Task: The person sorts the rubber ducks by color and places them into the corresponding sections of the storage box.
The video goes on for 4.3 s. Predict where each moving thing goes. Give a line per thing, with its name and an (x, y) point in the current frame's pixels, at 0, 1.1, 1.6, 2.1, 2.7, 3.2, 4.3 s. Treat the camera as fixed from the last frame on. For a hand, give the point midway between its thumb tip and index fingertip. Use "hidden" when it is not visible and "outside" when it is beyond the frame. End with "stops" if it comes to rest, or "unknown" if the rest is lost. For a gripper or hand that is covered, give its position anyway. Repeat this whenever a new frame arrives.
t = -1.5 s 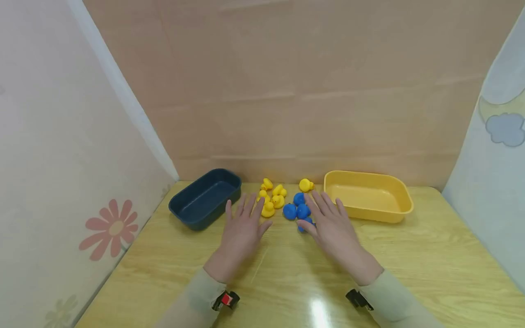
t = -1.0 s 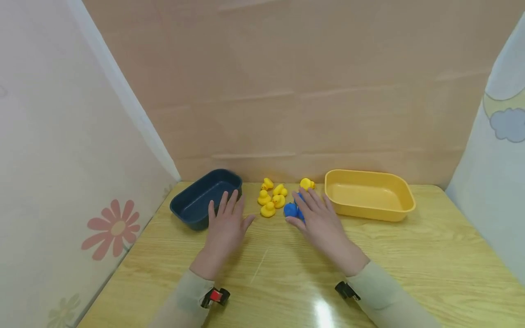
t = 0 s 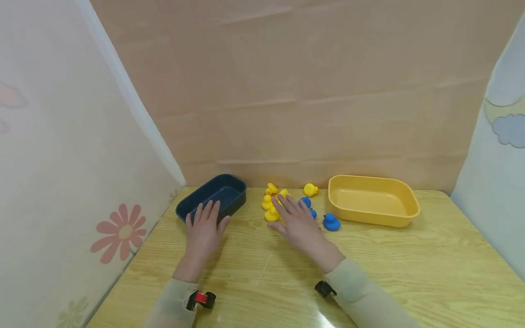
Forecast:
dark blue plastic tray: (211, 200) (211, 200) (212, 203) (215, 206) (219, 209) stops
left hand: (225, 212) (203, 211) (196, 213) (193, 215) (194, 216) (194, 213) (185, 206)
right hand: (274, 213) (256, 212) (250, 209) (250, 210) (251, 215) (252, 218) (271, 212)

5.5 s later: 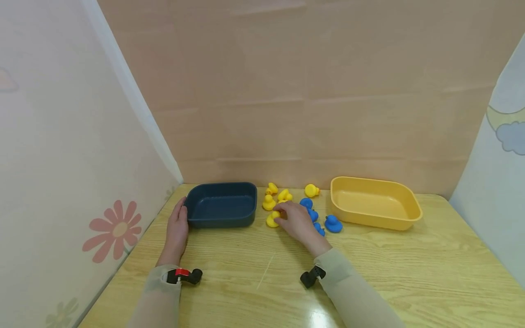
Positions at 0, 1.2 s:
yellow rubber duck: (273, 220) (275, 195)
right hand: (277, 217) (280, 194)

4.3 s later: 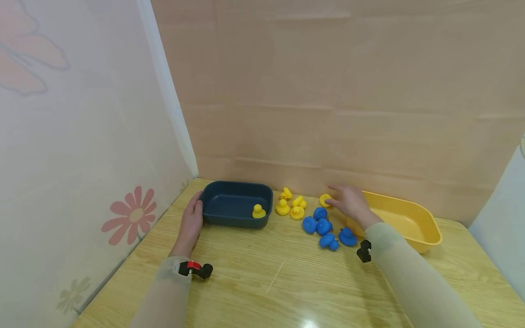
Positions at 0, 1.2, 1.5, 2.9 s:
yellow rubber duck: (326, 200) (326, 200) (326, 199) (292, 188)
right hand: (332, 194) (332, 200) (331, 201) (295, 190)

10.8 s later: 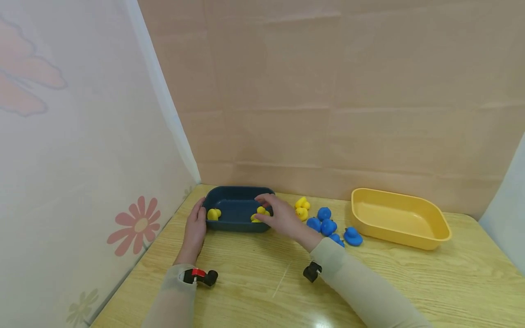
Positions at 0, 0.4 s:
right hand: (258, 209) (273, 198)

